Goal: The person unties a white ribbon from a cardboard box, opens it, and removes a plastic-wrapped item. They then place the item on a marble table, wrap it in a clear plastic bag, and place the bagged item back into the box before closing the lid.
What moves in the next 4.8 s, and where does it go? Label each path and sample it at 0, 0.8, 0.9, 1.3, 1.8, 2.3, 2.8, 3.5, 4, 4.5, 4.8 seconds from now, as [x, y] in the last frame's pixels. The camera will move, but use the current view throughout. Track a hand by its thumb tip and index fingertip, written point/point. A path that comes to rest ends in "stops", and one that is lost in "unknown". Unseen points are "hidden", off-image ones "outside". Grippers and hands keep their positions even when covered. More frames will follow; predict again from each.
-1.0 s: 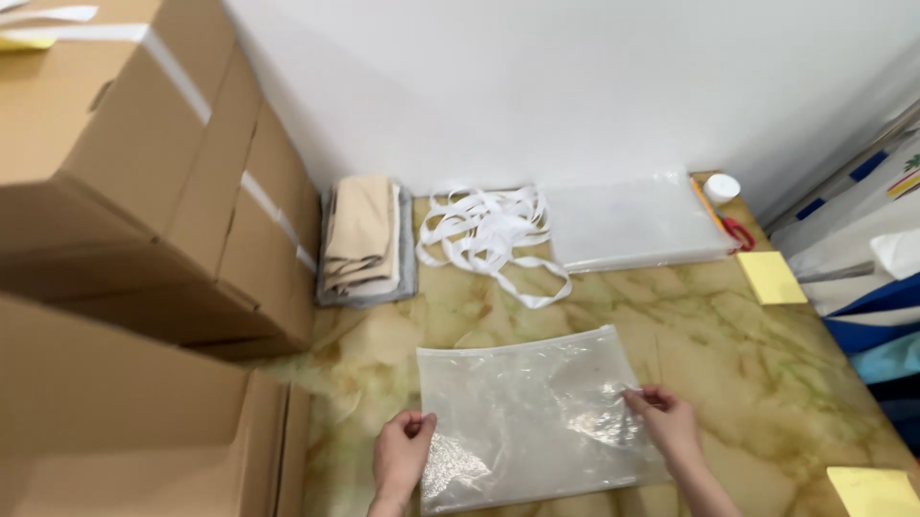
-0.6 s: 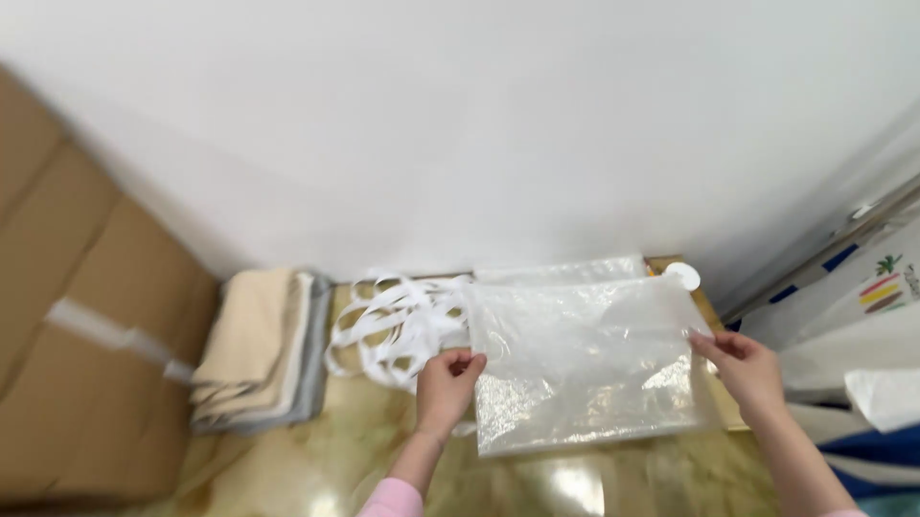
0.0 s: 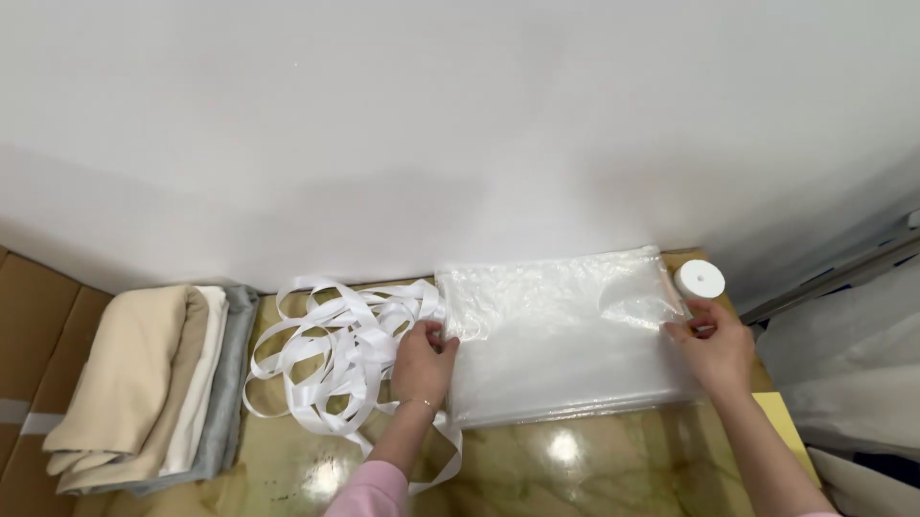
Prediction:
left hand: [455, 340]/[442, 332] outside outside unknown
right hand: [667, 325]/[688, 304] outside outside outside outside outside unknown

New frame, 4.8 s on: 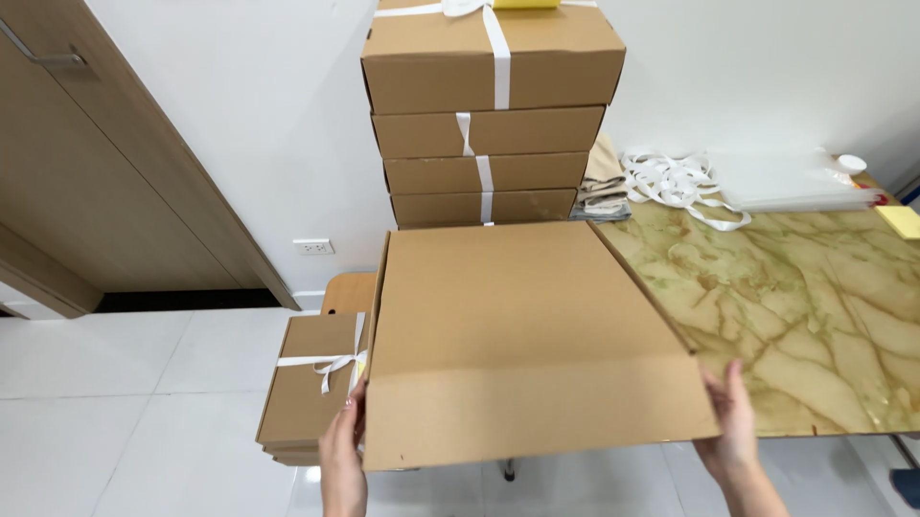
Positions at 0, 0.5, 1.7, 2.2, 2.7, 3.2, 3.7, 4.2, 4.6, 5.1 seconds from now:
plain cardboard box with hinged lid: [517, 345] [539, 269] [538, 265] [553, 337] [512, 310] [507, 300] stops
cardboard box with white ribbon and yellow note: [492, 40] [492, 40] [492, 40] [492, 40] [492, 40] [492, 40] [492, 40] [492, 40] [500, 50] [502, 65]
left hand: [348, 400]/[365, 378] [315, 275]/[303, 268] [351, 209]/[364, 189] [347, 370]/[337, 303] [391, 389]/[383, 378] [369, 370]/[370, 357] [371, 238]/[372, 233] [351, 51]/[351, 74] [370, 25]/[372, 54] [367, 49]/[370, 73]
right hand: [733, 360]/[670, 359] [811, 232]/[757, 197] [728, 186]/[709, 165] [752, 369]/[760, 302] [640, 376]/[630, 371] [681, 360]/[670, 338] [684, 227]/[654, 219] [633, 40]/[644, 56] [602, 6]/[615, 41] [624, 53]/[630, 67]

